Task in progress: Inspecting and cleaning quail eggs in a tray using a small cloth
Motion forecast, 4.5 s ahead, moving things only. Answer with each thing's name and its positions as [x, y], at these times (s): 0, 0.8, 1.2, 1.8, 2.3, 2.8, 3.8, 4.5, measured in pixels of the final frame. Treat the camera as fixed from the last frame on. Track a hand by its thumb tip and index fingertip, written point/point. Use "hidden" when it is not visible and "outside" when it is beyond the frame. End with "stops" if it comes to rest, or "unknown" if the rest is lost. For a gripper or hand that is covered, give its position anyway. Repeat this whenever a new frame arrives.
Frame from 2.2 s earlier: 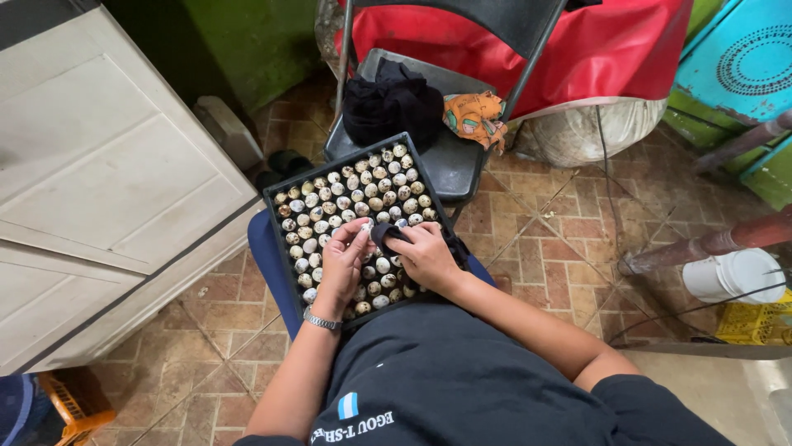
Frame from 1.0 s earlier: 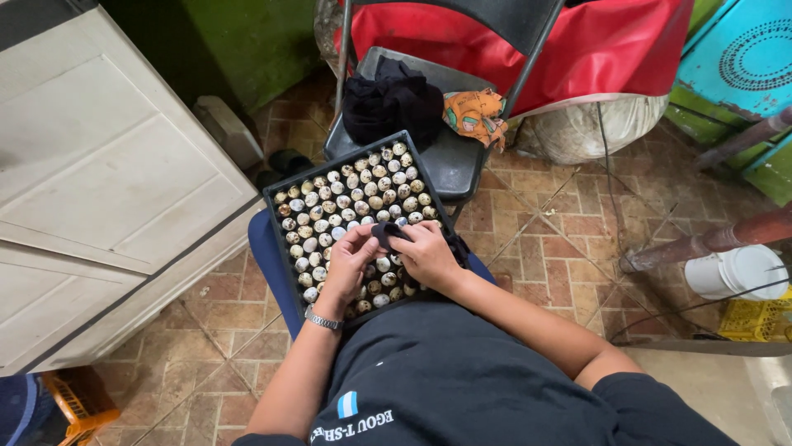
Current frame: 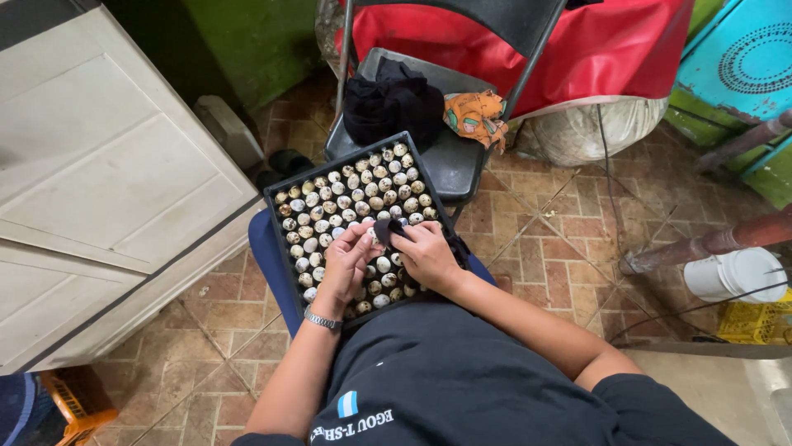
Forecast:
left hand: [370, 233]/[373, 222] [381, 238]/[376, 222] [388, 250]/[384, 235] [387, 249]/[384, 233] [373, 240]/[373, 227] [373, 241]/[376, 227] [364, 243]/[369, 223] [371, 243]/[369, 219]

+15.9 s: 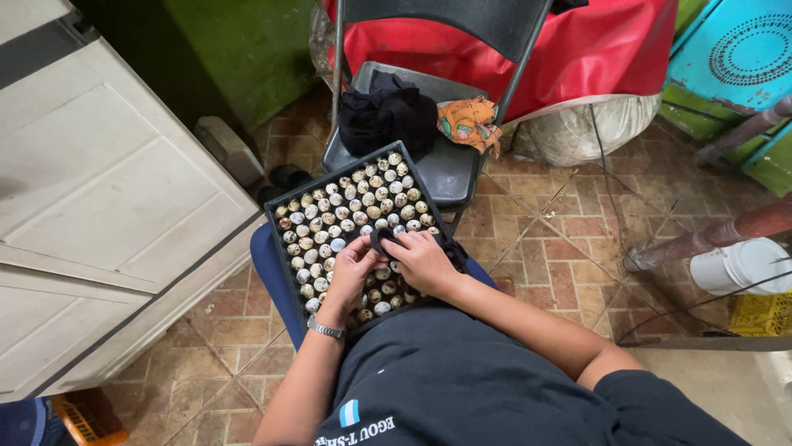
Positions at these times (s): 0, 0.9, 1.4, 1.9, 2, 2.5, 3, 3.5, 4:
left hand: [382, 244]/[385, 238] [381, 245]/[384, 238] [382, 245]/[384, 238] [367, 239]/[370, 227] [369, 239]/[373, 226] [372, 243]/[373, 225] [372, 236]/[373, 218] [375, 237]/[374, 215] [376, 241]/[375, 222]

